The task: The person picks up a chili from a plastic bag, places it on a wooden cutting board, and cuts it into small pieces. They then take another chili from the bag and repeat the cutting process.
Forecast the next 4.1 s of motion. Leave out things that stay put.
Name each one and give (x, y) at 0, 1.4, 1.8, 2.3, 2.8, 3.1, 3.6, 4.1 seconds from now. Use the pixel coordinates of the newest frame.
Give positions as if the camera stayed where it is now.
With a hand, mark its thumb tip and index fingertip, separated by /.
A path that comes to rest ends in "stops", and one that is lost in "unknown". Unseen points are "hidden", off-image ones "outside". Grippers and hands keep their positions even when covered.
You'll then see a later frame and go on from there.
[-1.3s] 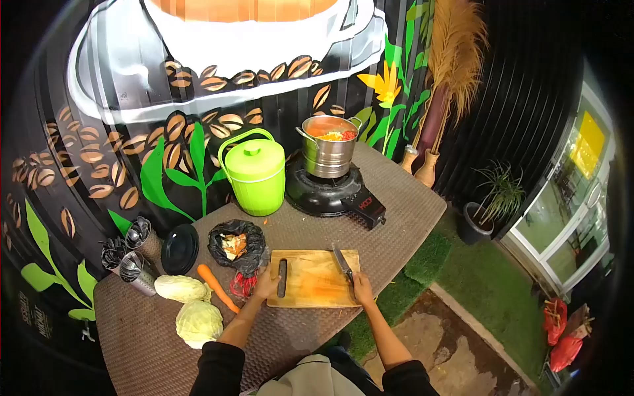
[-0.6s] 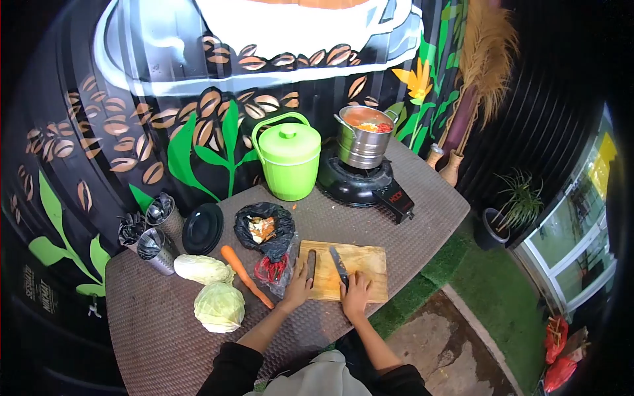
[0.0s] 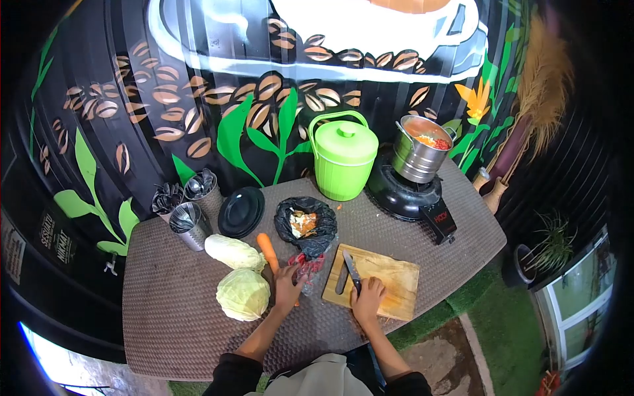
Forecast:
red chili: hidden (321, 267) (352, 258) (383, 268) (383, 275) (380, 278) (330, 257) (307, 244)
left hand: (301, 275)/(300, 269) (316, 272)/(317, 267) (322, 267)/(335, 259) (380, 278)/(382, 268) (386, 283)/(386, 275) (384, 284)/(383, 278) (342, 265)/(340, 261) (314, 252)/(316, 248)
right hand: (354, 289)/(365, 283) (326, 271)/(330, 271) (351, 274)/(349, 276) (390, 288)/(391, 288) (399, 285)/(400, 287) (396, 283)/(398, 286) (353, 249)/(354, 251) (320, 230)/(321, 224)

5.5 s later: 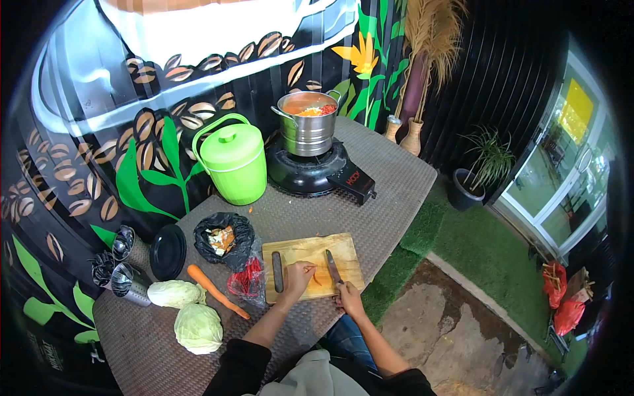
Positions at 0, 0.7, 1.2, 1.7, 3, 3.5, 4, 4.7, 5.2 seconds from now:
black-handled knife: (335, 273) (323, 273) (335, 269) (329, 273) (327, 268) (328, 266) (326, 268) stops
right hand: (338, 285)/(338, 293) (328, 286)/(336, 287) (337, 281)/(343, 281) (331, 286)/(340, 286) (330, 282)/(338, 280) (330, 280)/(338, 280) (328, 281)/(337, 280) (325, 281)/(334, 280) (325, 282)/(333, 284)

